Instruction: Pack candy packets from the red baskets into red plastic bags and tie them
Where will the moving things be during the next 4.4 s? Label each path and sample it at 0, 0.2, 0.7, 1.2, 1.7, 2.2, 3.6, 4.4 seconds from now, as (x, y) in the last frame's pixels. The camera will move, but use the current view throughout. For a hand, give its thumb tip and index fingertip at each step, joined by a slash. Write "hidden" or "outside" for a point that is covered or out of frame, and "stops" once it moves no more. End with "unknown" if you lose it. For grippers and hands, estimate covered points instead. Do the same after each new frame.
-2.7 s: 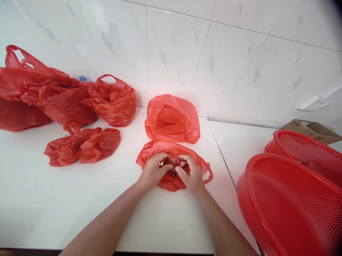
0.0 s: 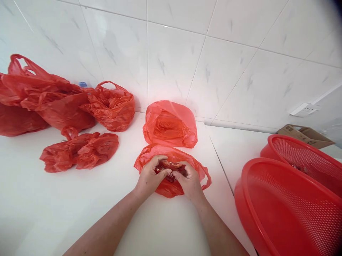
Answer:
left hand: (168, 169)/(167, 159) (163, 163)/(166, 159) (158, 162)/(161, 159) (157, 165)/(161, 159) (157, 163)/(158, 157) (163, 169)/(167, 166) (160, 160)/(161, 161) (163, 163)/(163, 157)
right hand: (175, 170)/(174, 166) (184, 168)/(182, 164) (188, 172)/(180, 167) (172, 173)/(168, 171) (171, 179)/(167, 168) (179, 172)/(175, 166) (173, 174)/(170, 169) (172, 173)/(172, 169)

